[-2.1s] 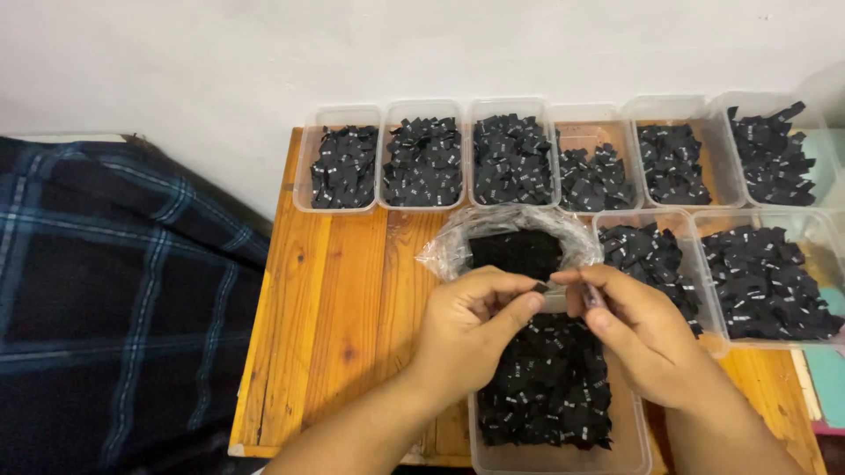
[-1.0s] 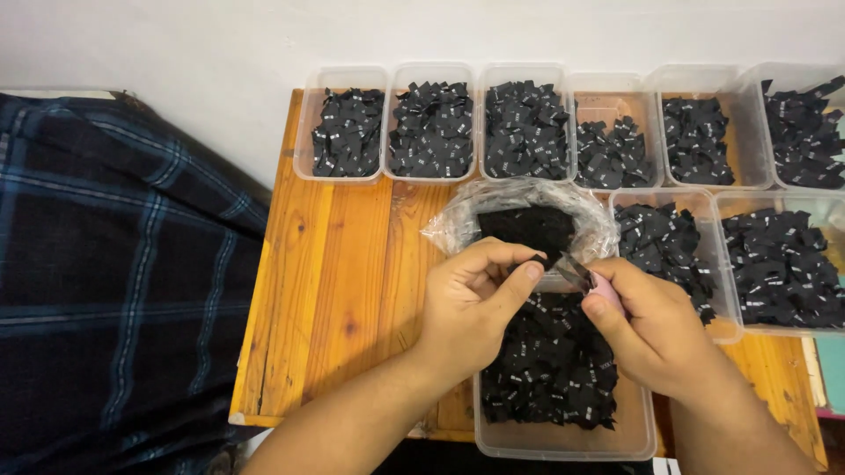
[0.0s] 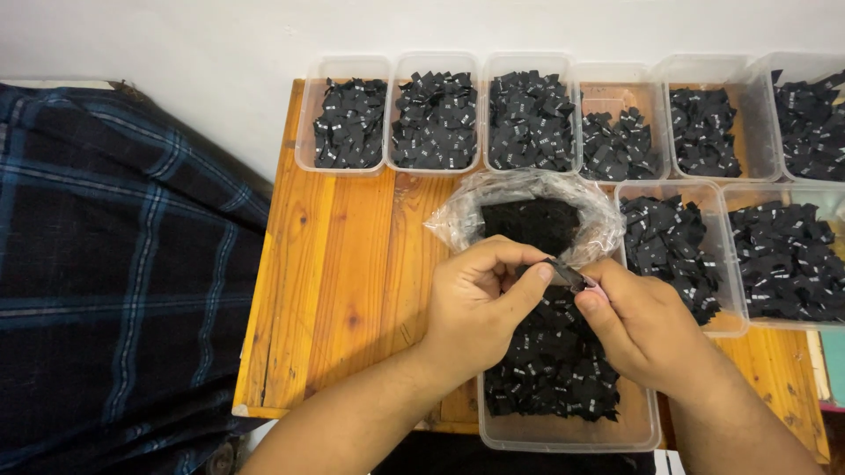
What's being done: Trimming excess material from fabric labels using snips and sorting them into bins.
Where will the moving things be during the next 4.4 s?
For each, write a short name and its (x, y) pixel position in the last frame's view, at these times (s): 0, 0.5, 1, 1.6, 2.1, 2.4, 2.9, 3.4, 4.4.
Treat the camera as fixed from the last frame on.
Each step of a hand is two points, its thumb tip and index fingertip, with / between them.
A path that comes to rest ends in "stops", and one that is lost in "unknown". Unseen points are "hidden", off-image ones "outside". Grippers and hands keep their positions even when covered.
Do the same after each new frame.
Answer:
pink thread snips: (586, 284) (587, 285) (589, 285) (589, 286) (590, 287) (593, 282) (634, 276) (644, 289) (652, 277)
small black fabric label: (548, 261) (550, 262) (552, 263) (554, 265) (558, 269) (559, 266) (561, 269) (578, 279) (573, 279)
left hand: (547, 267)/(549, 267) (549, 268)/(551, 268) (551, 270)/(552, 270) (553, 273)/(554, 270) (558, 277)/(558, 274) (556, 275)/(559, 272) (560, 281)/(560, 257) (578, 294)/(572, 267) (578, 287)/(574, 283)
right hand: (588, 296)/(582, 299) (589, 296)/(588, 304) (589, 295)/(599, 313) (591, 297)/(589, 308) (591, 297)/(588, 308) (600, 292)/(590, 302) (599, 285)/(598, 271) (593, 289)/(596, 286) (601, 277)/(597, 258)

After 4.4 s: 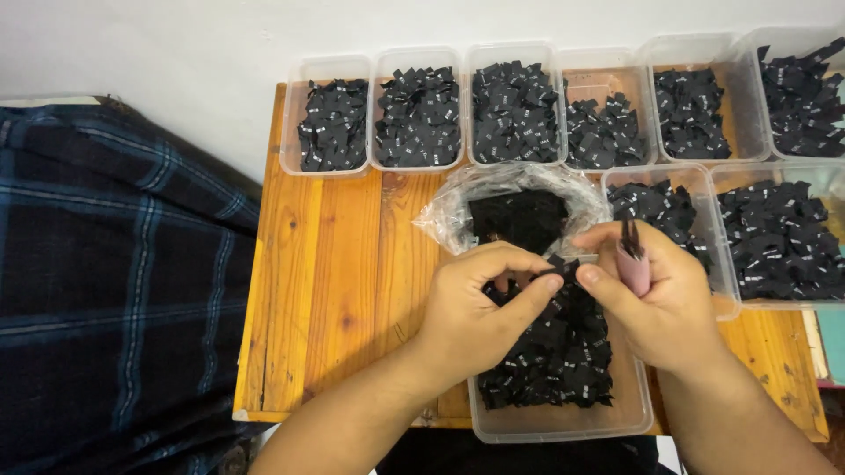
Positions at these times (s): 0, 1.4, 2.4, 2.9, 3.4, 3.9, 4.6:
pink thread snips: (632, 264) (630, 275) (571, 283) (570, 284) (617, 271) (625, 271) (644, 266)
small black fabric label: (552, 270) (560, 279) (535, 273) (535, 275) (538, 271) (564, 289) hidden
small black fabric label: hidden hidden hidden hidden hidden (573, 283) (585, 265)
left hand: (557, 278)/(553, 274) (557, 289)/(561, 286) (535, 282)/(536, 284) (537, 285)/(537, 288) (543, 281)/(542, 268) (562, 302)/(559, 291) (547, 289)/(548, 264)
right hand: (583, 267)/(579, 247) (576, 279)/(574, 276) (576, 294)/(560, 295) (574, 295)/(561, 297) (588, 283)/(584, 266) (590, 277)/(573, 268) (591, 268)/(592, 262)

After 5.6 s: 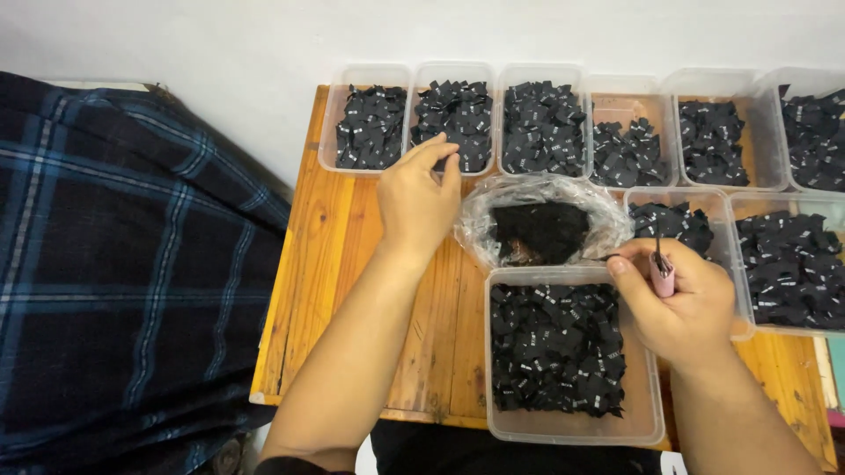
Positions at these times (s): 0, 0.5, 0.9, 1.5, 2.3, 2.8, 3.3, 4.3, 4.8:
pink thread snips: (661, 272) (654, 280) (654, 281) (652, 280) (600, 281) (598, 281) (598, 281) (631, 261) (635, 266)
small black fabric label: (610, 256) (597, 267) (594, 271) (590, 264) (562, 251) (565, 255) (565, 255) (574, 256) (540, 242)
left hand: (453, 158)/(457, 147) (597, 278)/(598, 262) (586, 273)/(591, 273) (585, 268)/(588, 264) (563, 257)/(569, 262) (563, 258)/(570, 263) (566, 260)/(572, 262) (567, 264)/(574, 252) (551, 256)/(546, 226)
right hand: (618, 258)/(621, 258) (606, 270)/(607, 270) (605, 274)/(604, 270) (602, 273)/(603, 265) (599, 293)/(594, 286) (598, 294)/(593, 287) (596, 294)/(598, 290) (635, 271)/(614, 269) (609, 268)/(612, 258)

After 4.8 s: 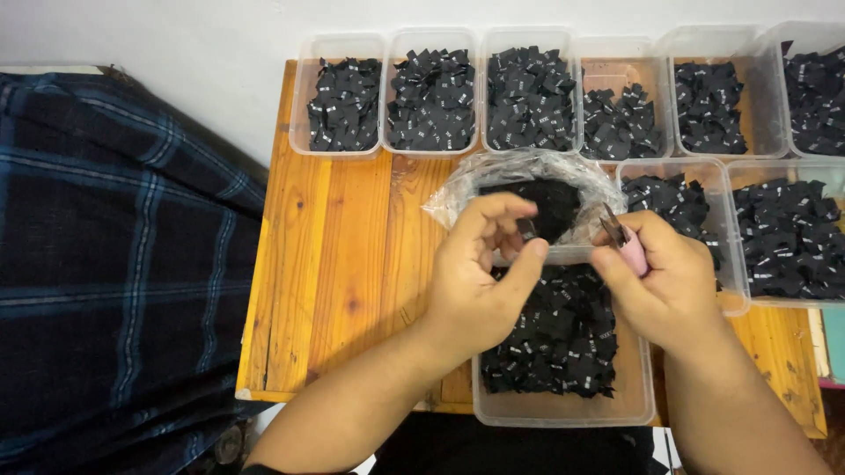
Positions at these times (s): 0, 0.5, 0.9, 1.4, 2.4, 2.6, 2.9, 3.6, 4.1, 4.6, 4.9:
pink thread snips: (629, 247) (647, 255) (640, 267) (643, 266) (608, 252) (598, 259) (589, 266) (591, 276) stops
small black fabric label: (527, 230) (568, 253) (578, 270) (577, 267) (553, 244) (551, 245) (548, 249) (553, 264) stops
left hand: (539, 244)/(533, 212) (570, 270)/(549, 206) (581, 286)/(578, 219) (580, 279)/(574, 232) (552, 253)/(560, 241) (551, 256)/(556, 248) (548, 257)/(553, 251) (552, 267)/(554, 267) stops
right hand: (602, 250)/(604, 239) (603, 257)/(601, 249) (590, 270)/(588, 262) (590, 266)/(586, 264) (617, 265)/(578, 251) (597, 273)/(586, 265) (589, 280)/(585, 273) stops

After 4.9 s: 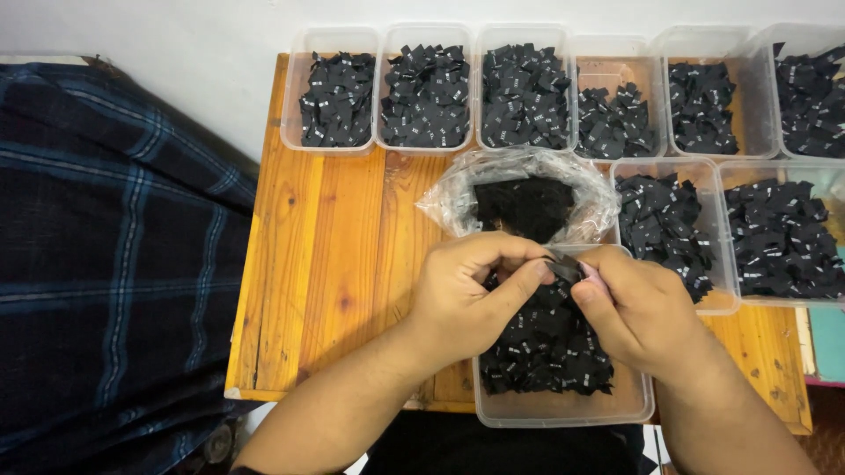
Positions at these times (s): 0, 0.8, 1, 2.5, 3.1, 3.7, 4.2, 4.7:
pink thread snips: (585, 273) (582, 277) (582, 276) (578, 277) (577, 277) (582, 274) (583, 269) (644, 251)
small black fabric label: (548, 259) (548, 263) (547, 262) (543, 263) (541, 266) (537, 254) (537, 253) (529, 237)
left hand: (547, 264)/(552, 266) (545, 271)/(549, 276) (544, 271)/(545, 276) (541, 276)/(540, 281) (540, 276)/(540, 275) (535, 260)/(540, 260) (533, 261)/(540, 252) (524, 251)/(532, 230)
right hand: (583, 286)/(576, 274) (578, 290)/(581, 289) (576, 288)/(582, 291) (573, 288)/(589, 298) (573, 286)/(584, 297) (580, 284)/(580, 284) (580, 277)/(578, 282) (650, 269)/(612, 244)

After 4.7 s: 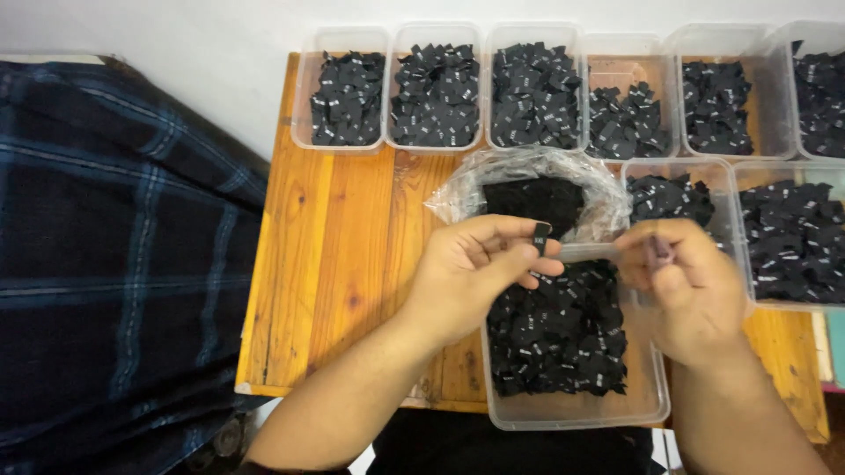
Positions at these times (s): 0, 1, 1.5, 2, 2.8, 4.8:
pink thread snips: (657, 252) (597, 268) (644, 292) (634, 255) (628, 256) hidden
left hand: (535, 251)/(543, 230) (424, 136)/(425, 129) (427, 140)/(431, 131) (429, 138)/(434, 130) (432, 142)/(437, 134) (583, 304)/(573, 316)
right hand: (664, 270)/(624, 245) (603, 263)/(574, 264) (645, 275)/(631, 265) (640, 253)/(634, 239) (634, 254)/(628, 239) unknown

